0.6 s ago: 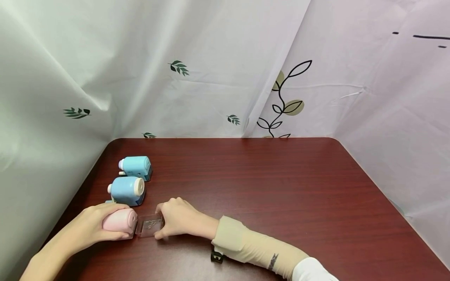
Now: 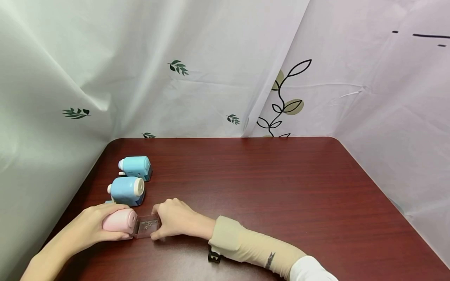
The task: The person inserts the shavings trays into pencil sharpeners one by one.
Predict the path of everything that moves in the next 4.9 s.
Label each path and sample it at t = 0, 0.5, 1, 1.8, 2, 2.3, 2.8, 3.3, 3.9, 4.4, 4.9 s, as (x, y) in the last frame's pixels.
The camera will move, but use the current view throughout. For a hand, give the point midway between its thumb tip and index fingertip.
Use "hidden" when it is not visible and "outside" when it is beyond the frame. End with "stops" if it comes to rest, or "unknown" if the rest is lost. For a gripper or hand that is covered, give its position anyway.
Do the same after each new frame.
right hand: (147, 231) (144, 231) (144, 232) (143, 230) (143, 230) (143, 230) (140, 230) (138, 230) (136, 231) (133, 231) (130, 231)

